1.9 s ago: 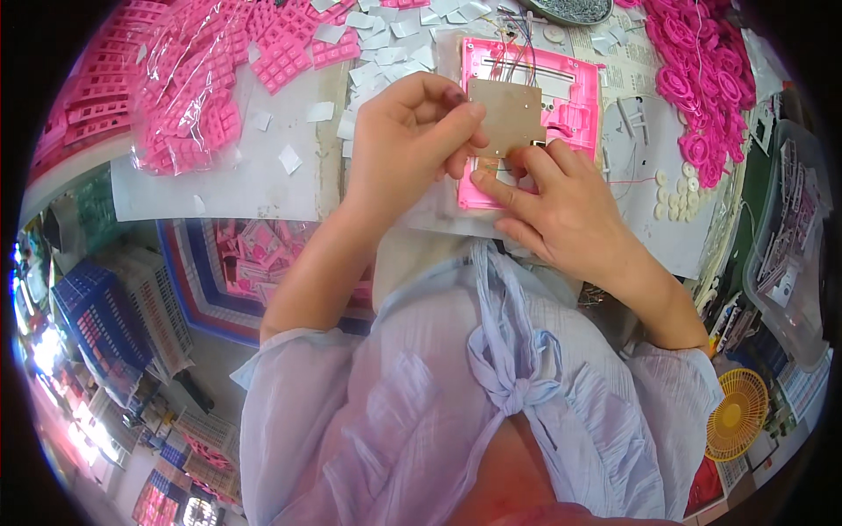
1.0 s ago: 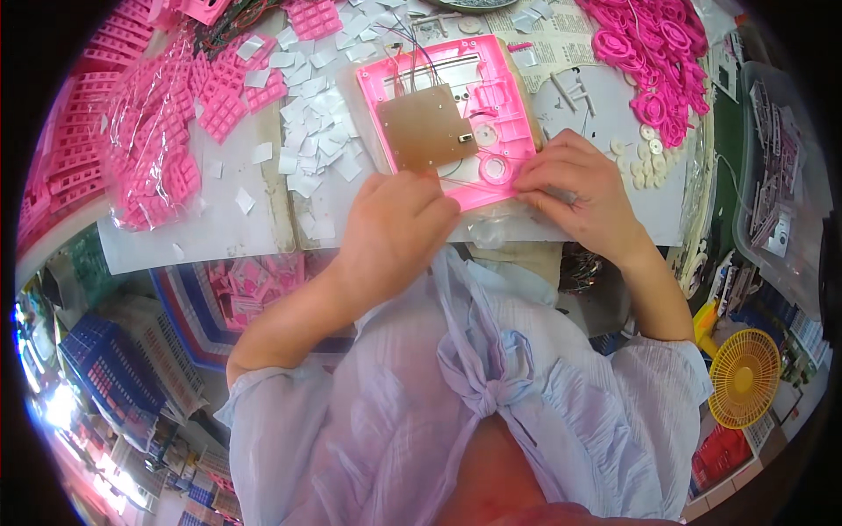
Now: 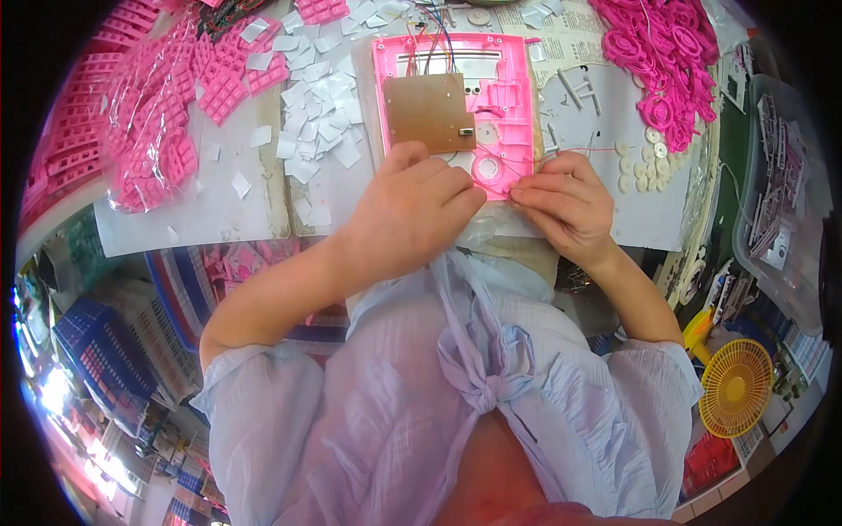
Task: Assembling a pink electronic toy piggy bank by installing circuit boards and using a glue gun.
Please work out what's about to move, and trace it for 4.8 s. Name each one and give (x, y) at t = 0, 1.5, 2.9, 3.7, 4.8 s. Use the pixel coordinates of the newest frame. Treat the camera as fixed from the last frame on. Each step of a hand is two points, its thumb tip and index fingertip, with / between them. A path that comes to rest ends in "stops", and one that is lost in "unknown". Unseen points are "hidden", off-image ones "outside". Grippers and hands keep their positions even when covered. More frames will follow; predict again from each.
left hand: (461, 210)/(476, 199) (424, 52)/(409, 37) (439, 77)/(442, 65) (435, 82)/(438, 70) (457, 83)/(449, 69)
right hand: (517, 208)/(516, 191) (454, 57)/(482, 54) (477, 63)/(474, 52) (481, 71)/(480, 62) (498, 113)/(503, 102)

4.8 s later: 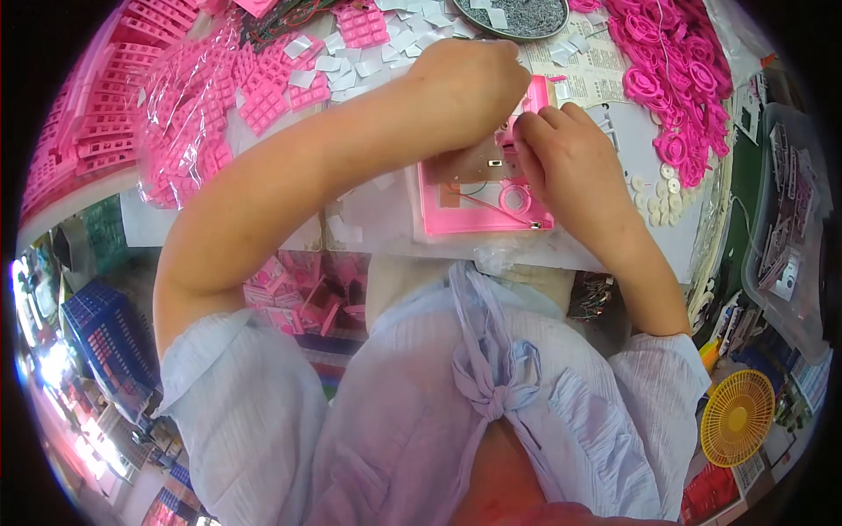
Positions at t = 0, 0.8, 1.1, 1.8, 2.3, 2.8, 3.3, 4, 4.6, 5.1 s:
black plastic mechanism: hidden hidden hidden hidden hidden hidden hidden hidden outside (504, 138)
left hand: (486, 116)/(479, 101) (486, 104)/(479, 99) (488, 106)/(481, 102) (485, 101)/(475, 94) (463, 68)/(449, 57) (460, 96)/(469, 81) (473, 98)/(481, 84) (476, 116)/(477, 103) (463, 123)/(466, 110) (443, 129)/(442, 117)
right hand: (524, 148)/(528, 137) (514, 125)/(514, 116) (534, 149)/(518, 132) (512, 146)/(501, 123) (553, 118)/(543, 103) (531, 124)/(531, 113) (539, 174)/(537, 160) (502, 124)/(498, 95) outside (533, 157)/(495, 118)

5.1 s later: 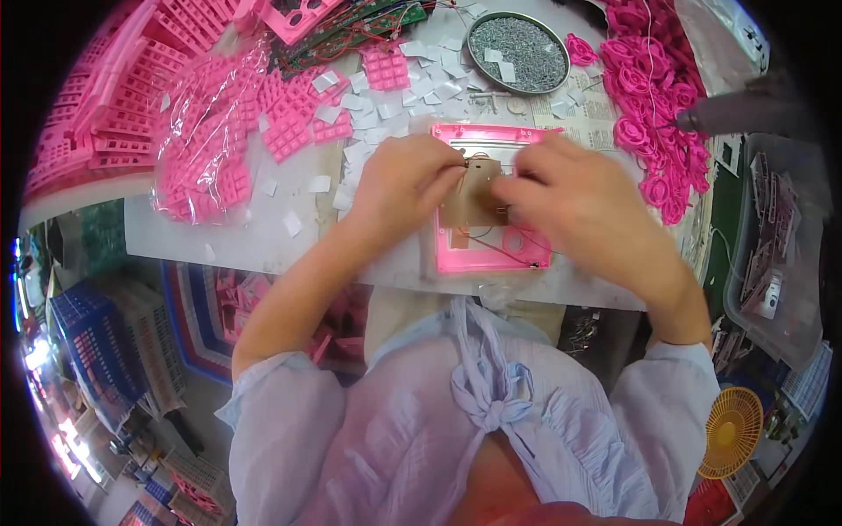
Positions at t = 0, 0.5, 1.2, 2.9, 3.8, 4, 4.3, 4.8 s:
black plastic mechanism: (507, 184) (513, 187) (494, 181) (489, 183) (505, 177) (496, 181) stops
gray electric screwdriver: (739, 112) (739, 112) (739, 112) hidden (692, 208) (678, 188) (660, 191) (623, 216)
left hand: (457, 174)/(458, 164) (461, 162)/(459, 154) (466, 173)/(467, 162) (539, 59)/(521, 56) (496, 196)/(490, 169) (482, 206)/(477, 166) (481, 208)/(479, 168) (484, 209)/(479, 175)
right hand: (536, 204)/(507, 169) (514, 217)/(513, 162) (513, 199)/(504, 155) unknown

